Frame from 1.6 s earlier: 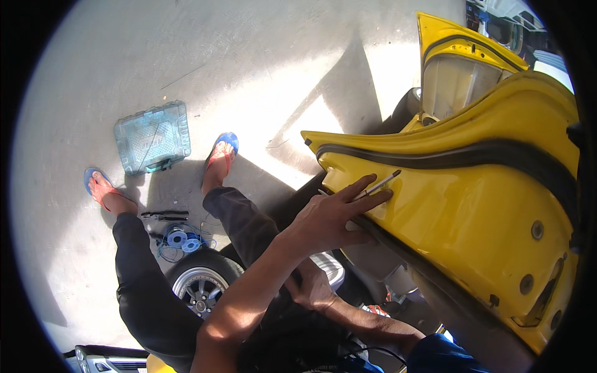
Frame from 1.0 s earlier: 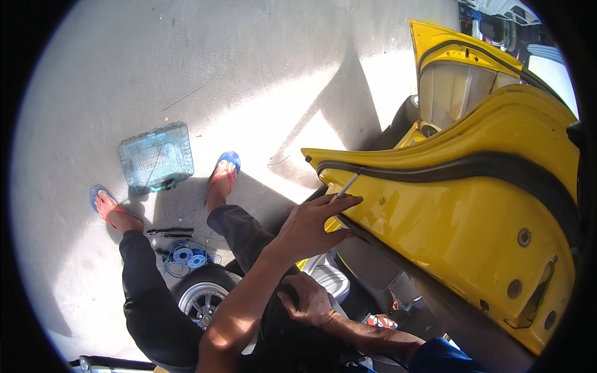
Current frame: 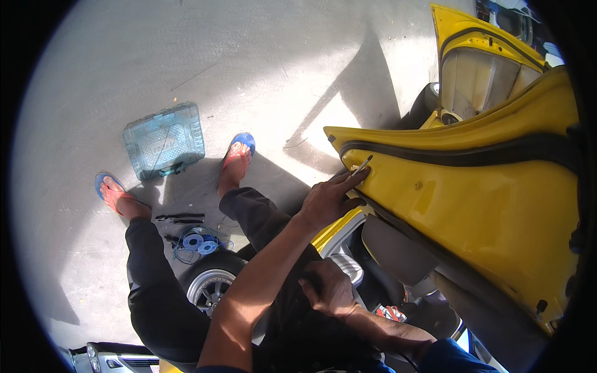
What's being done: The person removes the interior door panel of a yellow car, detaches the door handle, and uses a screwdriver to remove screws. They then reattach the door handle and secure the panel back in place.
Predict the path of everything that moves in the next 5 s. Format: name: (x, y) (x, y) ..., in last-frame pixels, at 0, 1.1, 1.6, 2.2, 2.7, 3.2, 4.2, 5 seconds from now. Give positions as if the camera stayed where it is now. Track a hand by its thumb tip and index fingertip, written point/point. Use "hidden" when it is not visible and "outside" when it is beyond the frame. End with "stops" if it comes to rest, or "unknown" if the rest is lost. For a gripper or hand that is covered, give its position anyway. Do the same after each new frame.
orange-handled screwdriver: (357, 171) (196, 325) (290, 357) (299, 329) (380, 300) (364, 245) (425, 240) (427, 241)
yellow car door with gray panel: (471, 205) (464, 208) (464, 208) (464, 208) (464, 208) (443, 223) (447, 230) (447, 240)
left hand: (362, 204)/(367, 168) (191, 308)/(178, 283) (290, 353)/(284, 339) (307, 316)/(303, 302) (420, 292)/(416, 285) (408, 239)/(414, 227) (415, 239)/(417, 229) (416, 243)/(418, 234)
right hand: (303, 282)/(309, 268) (338, 280)/(332, 275) (395, 239)/(393, 232) (374, 250)/(373, 241) (342, 249)/(342, 247) (336, 231)/(337, 227) (318, 197)/(318, 192) (309, 185)/(308, 181)

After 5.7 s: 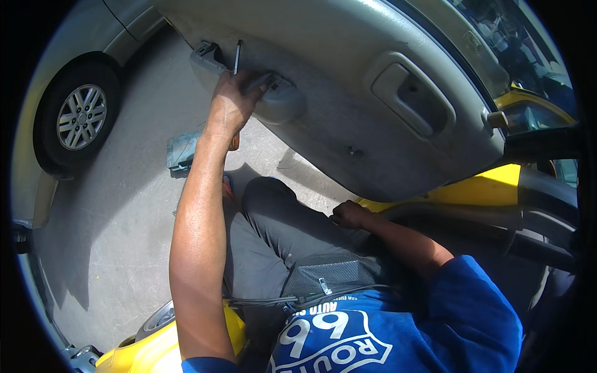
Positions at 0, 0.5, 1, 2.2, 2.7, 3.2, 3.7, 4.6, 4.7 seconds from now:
orange-handled screwdriver: (234, 103) (257, 189) (248, 230) (240, 254) (243, 297) (277, 301) (290, 292) stops
yellow car door with gray panel: (373, 84) (335, 66) stops
left hand: (263, 87)/(255, 74) (267, 157)/(262, 134) (243, 196)/(240, 186) (219, 237)/(220, 196) (218, 277)/(204, 238) (257, 285)/(248, 253) (285, 261)/(283, 235) (309, 217)/(312, 203) (304, 213)/(312, 201)
right hand: (332, 216)/(336, 213) (378, 191)/(386, 192) (373, 197)/(377, 197) (375, 262)/(374, 260) (363, 257)/(364, 254) (373, 252)/(376, 248) (378, 254)/(384, 250) (339, 250)/(345, 243) (349, 235)/(354, 231)

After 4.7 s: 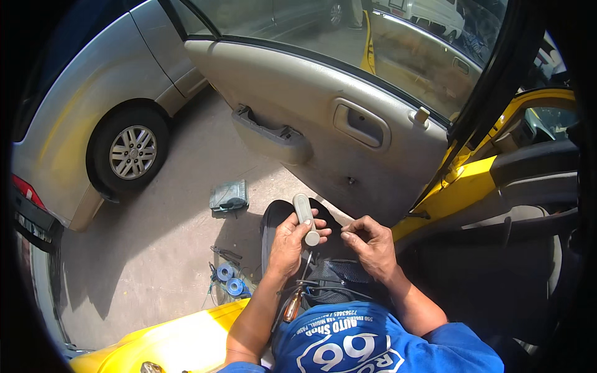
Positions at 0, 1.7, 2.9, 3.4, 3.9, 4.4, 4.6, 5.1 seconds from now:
gray window crank handle: (306, 219) (333, 182) (362, 188) (340, 171) (352, 194) (353, 187) (352, 186) (349, 184)
left hand: (308, 219)/(316, 213) (339, 189)/(323, 181) (381, 185)/(369, 178) (343, 178)/(330, 170) (369, 210)/(360, 214) (368, 195)/(349, 188) (366, 192)/(344, 185) (352, 192)/(340, 176)
right hand: (344, 236)/(348, 234) (359, 250)/(363, 248) (371, 248)/(375, 247) (376, 260)/(381, 257) (381, 264)/(385, 263) (389, 262)/(393, 255) stops

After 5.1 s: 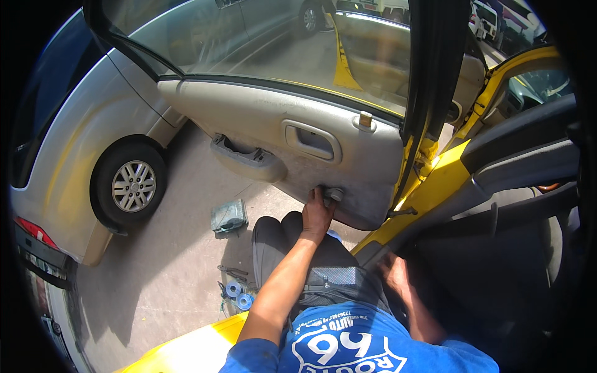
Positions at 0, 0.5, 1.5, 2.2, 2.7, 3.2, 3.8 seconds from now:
gray window crank handle: (331, 194) (336, 194) (307, 245) (314, 245) (316, 247) (316, 251) (317, 253)
left hand: (335, 201)/(322, 188) (336, 201)/(330, 188) (322, 247)/(320, 232) (326, 251)/(328, 249) (328, 256)/(328, 249) (329, 261)/(324, 252) (331, 268)/(329, 256)
right hand: (380, 264)/(384, 259) (376, 262)/(381, 259) (339, 232)/(338, 228) (336, 252)/(328, 247) (339, 255)/(332, 251) (342, 272)/(330, 254) (343, 273)/(332, 258)

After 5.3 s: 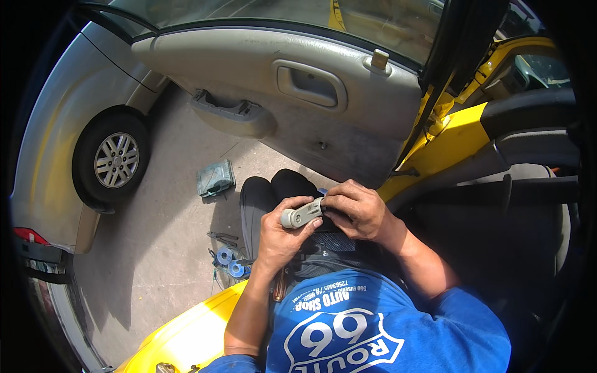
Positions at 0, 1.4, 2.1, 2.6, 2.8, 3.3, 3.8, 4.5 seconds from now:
gray window crank handle: (304, 214) (314, 213) (317, 211) (322, 220) (324, 225) (322, 233) (321, 221) (317, 231)
left hand: (322, 222)/(312, 202) (311, 217)/(313, 213) (315, 223)/(322, 211) (317, 230)/(326, 217) (321, 234)/(329, 221) (318, 235)/(328, 221) (324, 239)/(325, 214) (317, 236)/(321, 231)
right hand: (331, 216)/(327, 203) (320, 230)/(320, 224) (323, 231)/(326, 224) (327, 237)/(321, 230) (332, 240)/(328, 232) (325, 244)/(321, 238) (332, 228)/(330, 222) (326, 226)/(323, 220)

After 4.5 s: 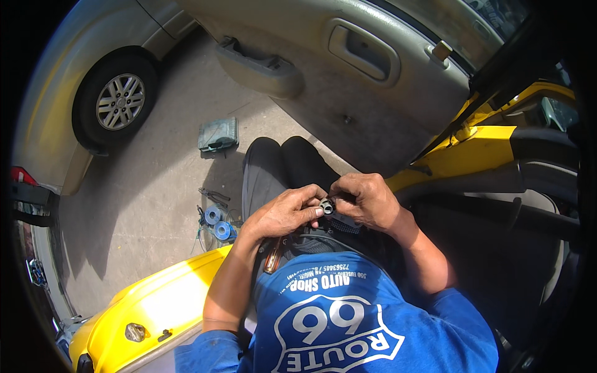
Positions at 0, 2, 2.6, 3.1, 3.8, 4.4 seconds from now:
gray window crank handle: (326, 205) (344, 178) (339, 172) (345, 173) (337, 170) (342, 168)
left hand: (325, 211)/(329, 207) (326, 211)/(327, 189) (323, 202)/(323, 181) (331, 205)/(325, 173) (328, 195)/(323, 172) (334, 200)/(327, 172)
right hand: (338, 202)/(335, 195) (341, 207)/(338, 189) (339, 199)/(337, 187) (346, 192)/(348, 185) (337, 200)/(341, 188) (347, 188)/(346, 177)

